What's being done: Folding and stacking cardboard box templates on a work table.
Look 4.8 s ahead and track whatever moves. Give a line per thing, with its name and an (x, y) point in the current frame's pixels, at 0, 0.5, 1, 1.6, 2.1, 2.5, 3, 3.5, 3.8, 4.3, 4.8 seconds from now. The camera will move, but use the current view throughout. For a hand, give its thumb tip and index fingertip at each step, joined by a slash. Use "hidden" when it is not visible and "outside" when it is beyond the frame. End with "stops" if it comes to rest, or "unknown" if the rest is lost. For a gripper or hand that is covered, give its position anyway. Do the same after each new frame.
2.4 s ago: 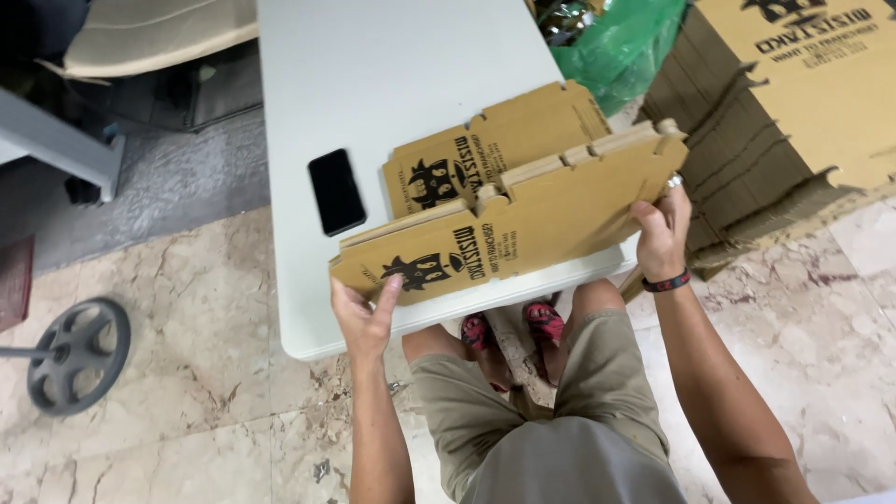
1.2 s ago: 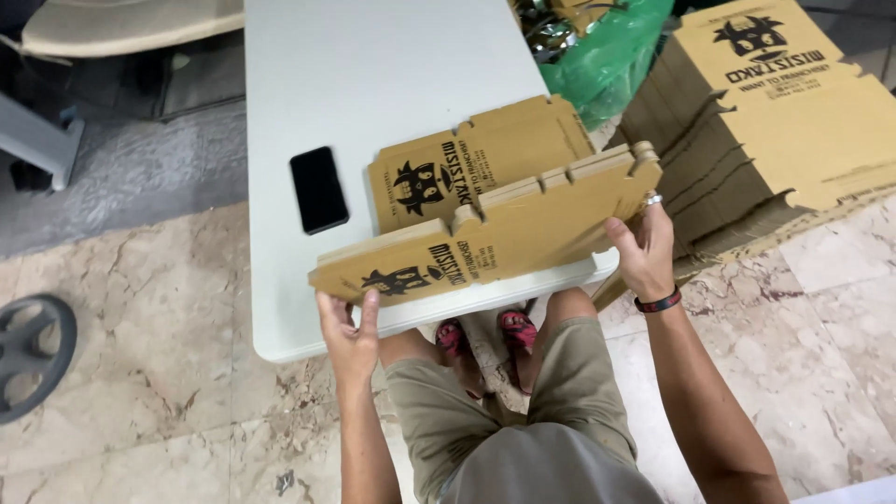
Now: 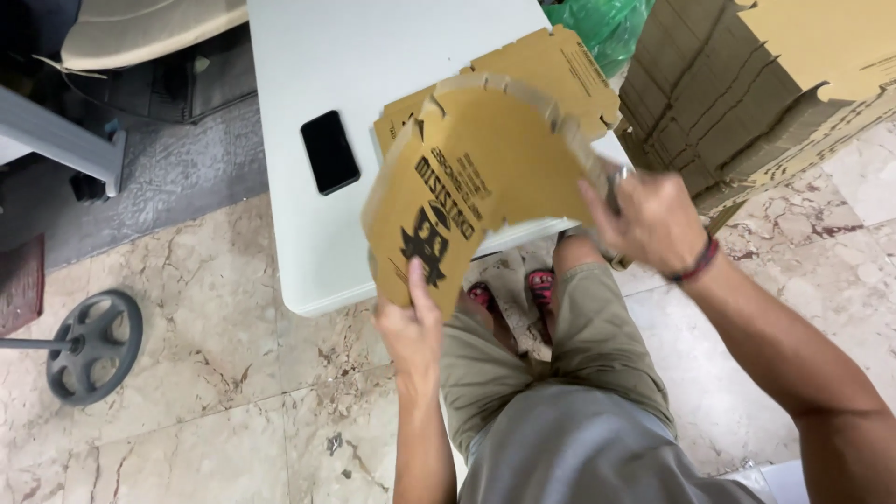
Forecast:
bundle of printed cardboard box templates: (483, 161) (518, 354) (511, 350) (504, 362) (509, 380) (508, 386) (489, 393) (485, 403) (491, 410) (499, 409) (503, 412)
left hand: (420, 279)/(404, 267) (469, 378)/(456, 389) (444, 377)/(450, 363) (415, 396)/(418, 377) (432, 330)/(422, 306) (427, 314)/(462, 319) (431, 314)/(445, 346) (417, 322)/(428, 351) (406, 340)/(425, 376) (408, 352)/(426, 388) (407, 358)/(426, 394)
right hand: (589, 196)/(606, 179) (580, 345)/(602, 351) (495, 280)/(508, 283) (495, 293)/(533, 283) (466, 326)/(499, 303) (452, 342)/(487, 328) (436, 363)/(466, 342) (434, 377)/(462, 353) (431, 404)/(456, 359) (545, 412)/(543, 401) (547, 401)/(541, 406)

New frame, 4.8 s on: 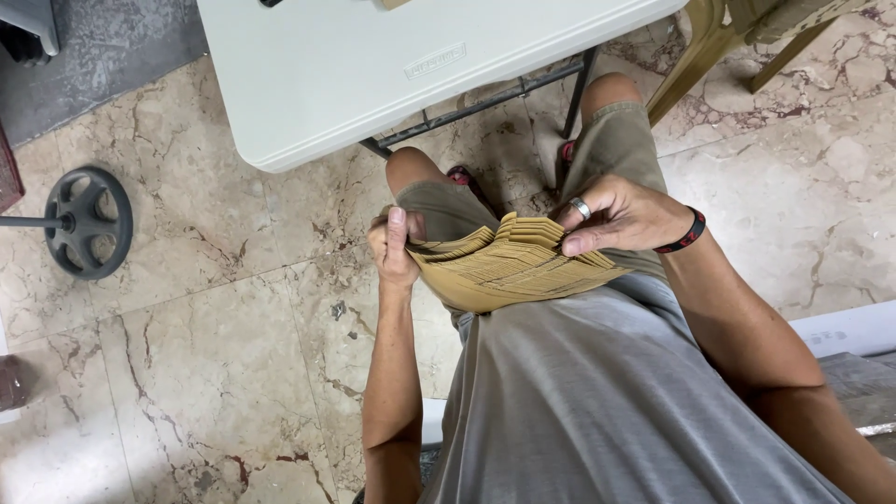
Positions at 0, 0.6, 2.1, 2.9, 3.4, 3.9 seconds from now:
bundle of printed cardboard box templates: (504, 266) (504, 258) (505, 257) (499, 254) (495, 256) (490, 246)
left hand: (395, 210)/(418, 251) (399, 208)/(424, 248) (406, 212)/(430, 242) stops
right hand: (558, 250)/(550, 256) (559, 261)/(534, 229) (554, 248)/(531, 221) (538, 256)/(515, 223) (546, 231)/(523, 207) (545, 208)/(499, 204)

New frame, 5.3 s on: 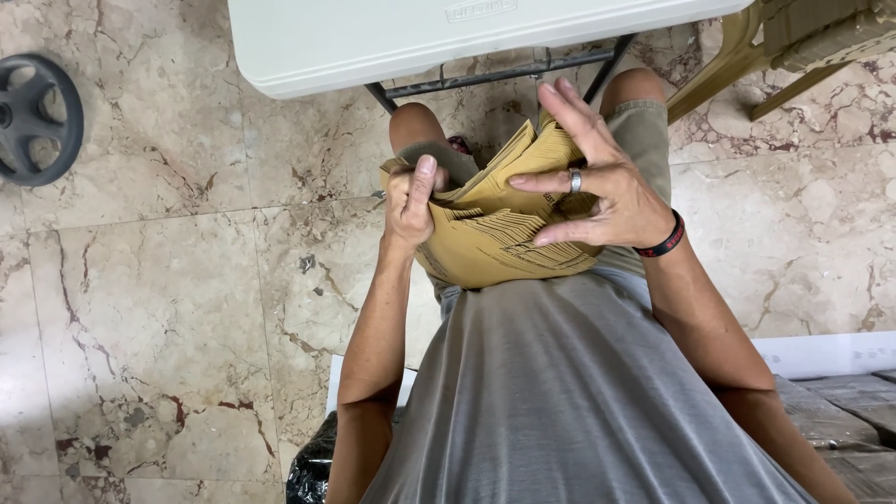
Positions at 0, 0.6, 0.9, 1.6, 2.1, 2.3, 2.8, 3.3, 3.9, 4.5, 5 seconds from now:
bundle of printed cardboard box templates: (501, 221) (494, 219) (492, 221) (487, 224) (486, 225) (488, 224) (506, 210) (530, 197) (570, 138) (517, 192) (508, 205)
printed cardboard box template: hidden hidden hidden hidden hidden hidden hidden (586, 146) outside outside outside
left hand: (427, 163)/(435, 205) (429, 160)/(433, 203) (429, 161)/(433, 204) (429, 160)/(433, 203) (428, 160)/(436, 202) (429, 158)/(436, 200) (550, 85)/(534, 117) (570, 101)/(561, 123) (505, 124)/(508, 123) (500, 148)/(512, 126) (502, 150)/(506, 131)
right hand: (532, 239)/(516, 181) (535, 182)/(506, 181) (523, 239)/(504, 184) (529, 198)/(492, 195) (509, 235)/(495, 191) (511, 211)/(500, 188) (582, 166)/(588, 160) (590, 168)/(589, 159) (697, 139)/(670, 131) outside (842, 72)/(889, 21)

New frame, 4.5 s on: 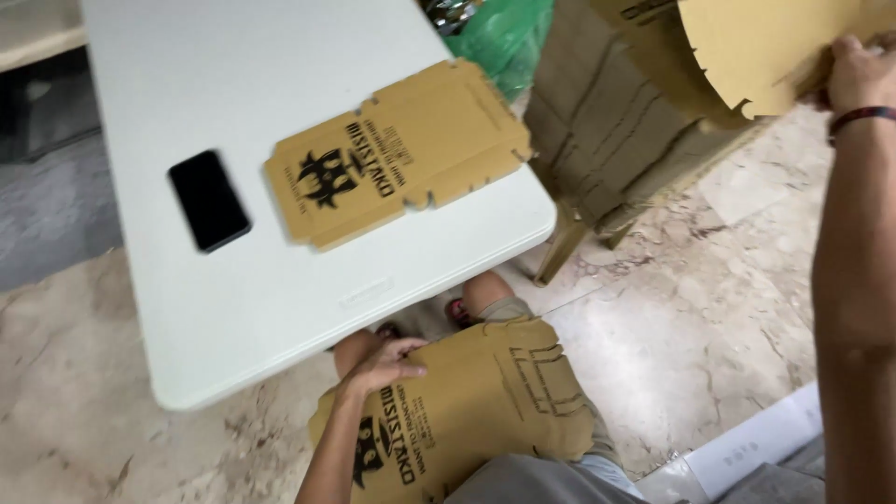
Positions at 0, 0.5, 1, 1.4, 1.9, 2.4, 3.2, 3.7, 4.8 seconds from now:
bundle of printed cardboard box templates: (455, 406) (446, 426) (443, 425) (455, 435) (406, 245) (438, 199) (419, 221) (421, 225) (429, 234)
printed cardboard box template: (756, 35) (670, 59) stops
left hand: (426, 374)/(430, 346) (428, 377)/(427, 353) (324, 430)/(326, 429) (355, 464)/(350, 442) (251, 341)/(218, 309) (210, 236)/(160, 196) (245, 310)/(205, 273) (270, 316)/(196, 289) (287, 336)/(219, 312)
right hand: (835, 54)/(842, 48) (642, 251)/(649, 217) (518, 362)/(551, 349) (531, 377)/(535, 357) (541, 207)/(566, 160) (545, 183)/(576, 145) (542, 184)/(570, 129) (554, 176)/(563, 135) (560, 181)/(559, 164)

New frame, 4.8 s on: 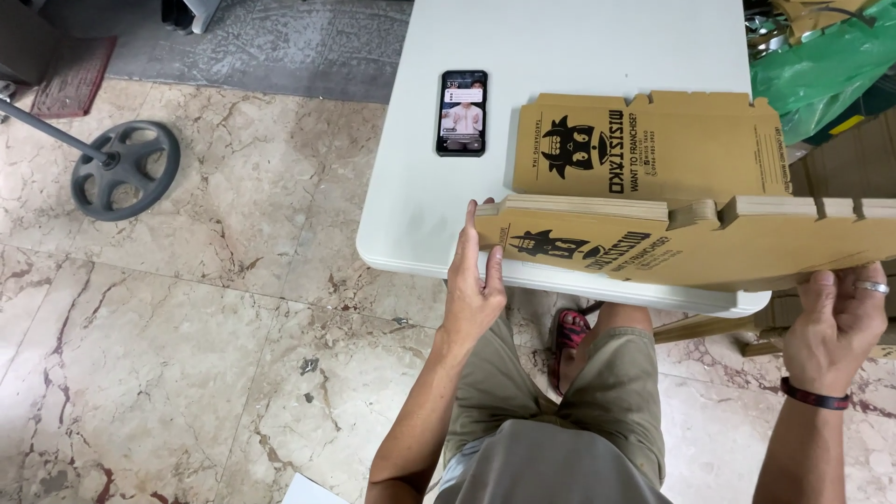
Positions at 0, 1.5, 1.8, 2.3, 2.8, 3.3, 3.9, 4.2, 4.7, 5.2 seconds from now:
bundle of printed cardboard box templates: (686, 245) (662, 144) (668, 150) (665, 152) (659, 156) (659, 154) (685, 162) stops
left hand: (501, 252)/(470, 205) (541, 146)/(533, 109) (553, 166)/(520, 108) (555, 214)/(525, 132) (547, 216)/(523, 135) (547, 218)/(523, 133) (560, 227)/(525, 145) (511, 216)/(489, 176) (512, 218)/(503, 184) (590, 237)/(582, 218)
right hand: (826, 267)/(835, 250) (800, 142)/(803, 136) (796, 156)/(807, 148) (766, 239)/(785, 239) (775, 238)/(793, 237) (774, 237)/(792, 242) (855, 255)/(852, 250) outside outside outside

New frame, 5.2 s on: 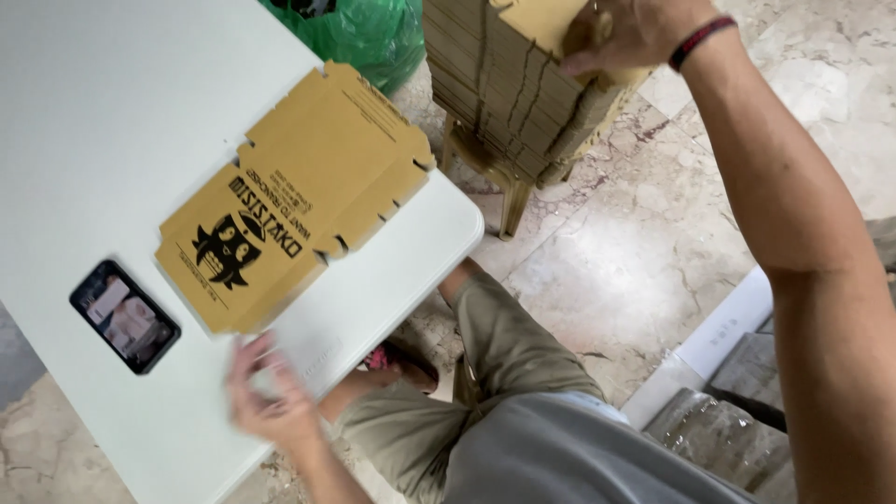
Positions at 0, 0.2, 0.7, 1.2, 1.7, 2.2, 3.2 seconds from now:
printed cardboard box template: (560, 21) (568, 1) (481, 22) (408, 7) (378, 18) (479, 48) (182, 209)
printed cardboard box template: hidden hidden outside outside outside outside (173, 225)
left hand: (280, 346)/(263, 332) (464, 216)/(436, 176) (473, 66)/(433, 100) (379, 1)/(321, 34) (364, 46)/(245, 0) (455, 62)/(442, 14) (154, 389)/(51, 402)
right hand: (565, 79)/(601, 11) (560, 102)/(572, 47) (639, 39)/(645, 22) (549, 84)/(598, 70) (589, 20)/(606, 30) outside/(632, 2) (549, 87)/(579, 52)

